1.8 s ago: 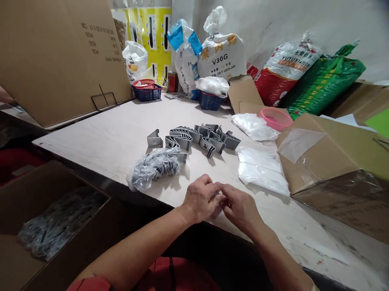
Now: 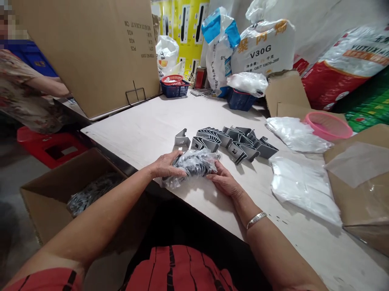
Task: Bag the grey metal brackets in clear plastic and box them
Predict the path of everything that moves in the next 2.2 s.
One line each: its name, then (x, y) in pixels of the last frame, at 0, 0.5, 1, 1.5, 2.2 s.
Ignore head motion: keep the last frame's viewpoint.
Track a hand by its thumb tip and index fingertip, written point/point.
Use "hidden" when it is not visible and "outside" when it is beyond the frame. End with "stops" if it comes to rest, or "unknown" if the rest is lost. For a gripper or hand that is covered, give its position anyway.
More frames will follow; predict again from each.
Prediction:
left hand: (185, 173)/(185, 154) (187, 172)/(186, 155) (188, 172)/(186, 155) (188, 172)/(186, 155) (185, 161)/(180, 145)
right hand: (207, 175)/(205, 159) (205, 174)/(206, 159) (204, 171)/(204, 161) (203, 170)/(203, 160) (197, 171)/(204, 157)

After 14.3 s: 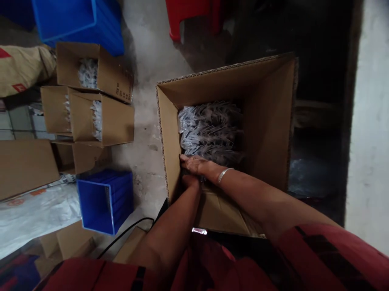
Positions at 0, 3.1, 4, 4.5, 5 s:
bundle of bagged grey brackets: hidden (213, 183) (229, 190) stops

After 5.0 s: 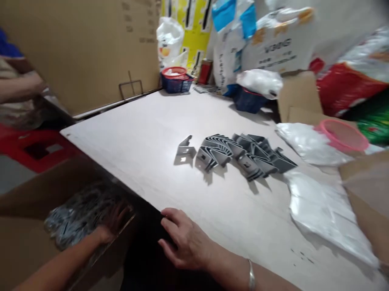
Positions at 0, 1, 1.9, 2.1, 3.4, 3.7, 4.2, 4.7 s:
small clear plastic bag: hidden (327, 217) (337, 270) (315, 270) (265, 236) (238, 221) (208, 206) (213, 207)
right hand: (164, 243)/(159, 227) (340, 224)/(333, 213) (362, 267)/(349, 263) (325, 290)/(319, 282) (282, 261)/(279, 250) (265, 229)/(259, 235) (223, 205)/(228, 212) (233, 206)/(238, 199)

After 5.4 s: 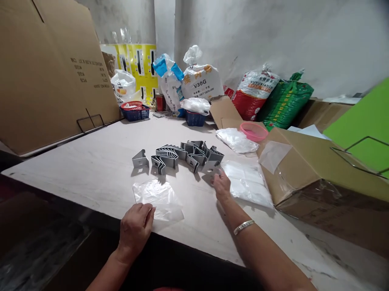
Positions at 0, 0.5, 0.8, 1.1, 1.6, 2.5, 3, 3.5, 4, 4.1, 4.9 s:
small clear plastic bag: (158, 201) (158, 206) (158, 204) (158, 208) (157, 207) (165, 214) (163, 211) (161, 213) (162, 220) (166, 221) (172, 209)
grey metal bracket: (211, 168) (168, 238) (175, 216) (171, 216) (159, 209) (165, 214) (163, 211) (161, 213) (162, 222) (165, 224) (172, 211)
left hand: (153, 208)/(153, 212) (156, 211)/(156, 214) (164, 217)/(165, 219) (166, 218)/(163, 222) (153, 213)/(146, 220) (158, 219)/(156, 223) (152, 211)/(152, 217) (149, 205)/(146, 213) (148, 218)/(149, 224) (151, 222)/(152, 229) (142, 190)/(146, 183)
right hand: (214, 172)/(210, 169) (179, 219)/(171, 225) (181, 207)/(176, 210) (172, 205)/(168, 209) (175, 213)/(178, 213) (176, 213)/(179, 213) (176, 202)/(176, 202) (171, 200)/(174, 200) (181, 209)/(176, 212) (184, 213)/(178, 216) (182, 202)/(182, 201)

